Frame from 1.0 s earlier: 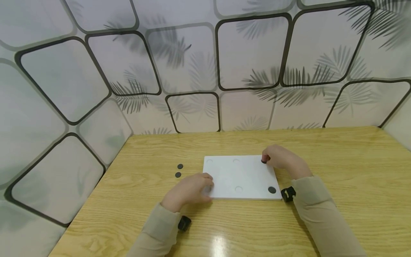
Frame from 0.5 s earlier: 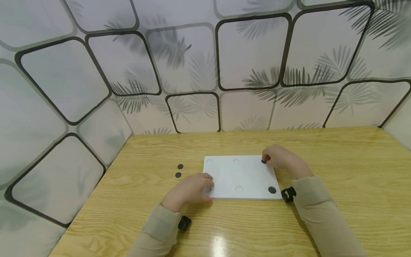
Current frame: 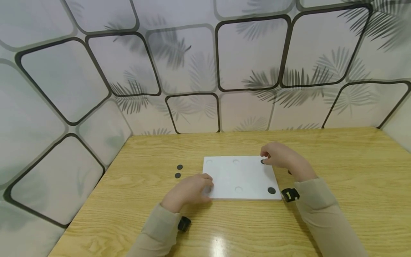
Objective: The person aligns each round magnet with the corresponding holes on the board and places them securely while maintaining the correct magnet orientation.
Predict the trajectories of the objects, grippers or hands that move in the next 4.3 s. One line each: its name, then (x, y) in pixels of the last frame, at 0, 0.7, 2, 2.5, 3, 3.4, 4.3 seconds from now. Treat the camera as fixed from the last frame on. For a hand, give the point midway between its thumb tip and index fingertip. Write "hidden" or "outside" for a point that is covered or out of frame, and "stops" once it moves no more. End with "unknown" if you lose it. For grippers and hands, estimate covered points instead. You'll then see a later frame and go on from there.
right hand: (262, 160) (274, 160) (285, 165) (286, 167) (288, 173) (290, 174) (293, 177)

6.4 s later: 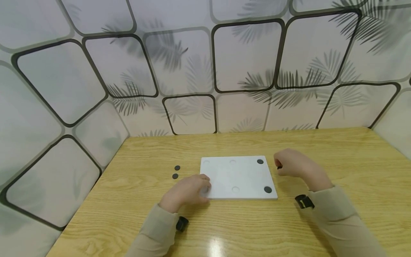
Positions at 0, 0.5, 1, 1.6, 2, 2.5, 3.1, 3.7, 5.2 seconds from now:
round black magnet: (279, 167) (268, 170) (260, 170) (249, 168) (243, 175) (240, 180) (236, 186) (234, 190) (234, 191)
right hand: (280, 168) (268, 171) (260, 172) (248, 172) (243, 178) (239, 182) (236, 187) stops

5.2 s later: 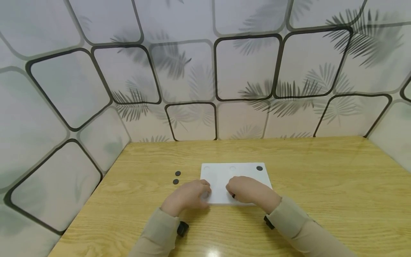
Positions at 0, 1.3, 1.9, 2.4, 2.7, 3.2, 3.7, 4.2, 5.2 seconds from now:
left hand: (209, 200) (209, 201) (209, 201) (210, 201) (209, 200) (210, 201) (210, 199) (206, 192) (189, 181)
right hand: (236, 195) (255, 186) (264, 187) (266, 193) stops

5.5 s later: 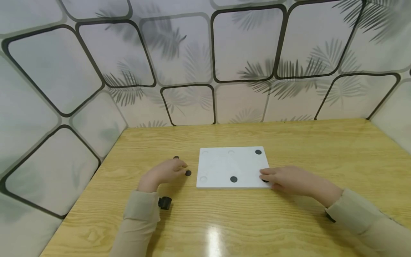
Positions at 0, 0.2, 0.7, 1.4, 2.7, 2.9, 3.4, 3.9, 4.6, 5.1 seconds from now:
round black magnet: (188, 173) (188, 173) (188, 173) (188, 173) (190, 173) (191, 174) (191, 174) (192, 172) (194, 169) (204, 165)
left hand: (187, 169) (186, 171) (188, 176) (188, 176) (186, 172) (187, 175) (187, 175) (190, 174) (192, 170) (202, 166)

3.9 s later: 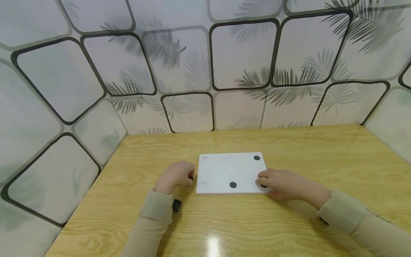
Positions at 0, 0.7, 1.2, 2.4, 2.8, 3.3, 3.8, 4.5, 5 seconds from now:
round black magnet: (191, 177) (194, 174) (203, 170) (228, 160) (232, 157) stops
left hand: (190, 179) (192, 175) (202, 171) (227, 161) (230, 159) stops

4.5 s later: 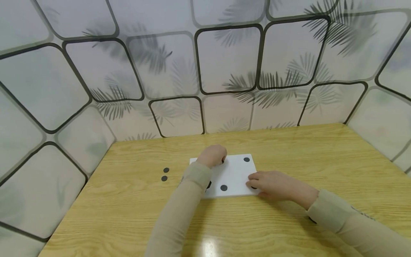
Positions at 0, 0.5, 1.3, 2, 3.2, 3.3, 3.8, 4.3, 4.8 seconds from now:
left hand: (219, 160) (221, 160) (211, 168) (181, 173) (165, 179) stops

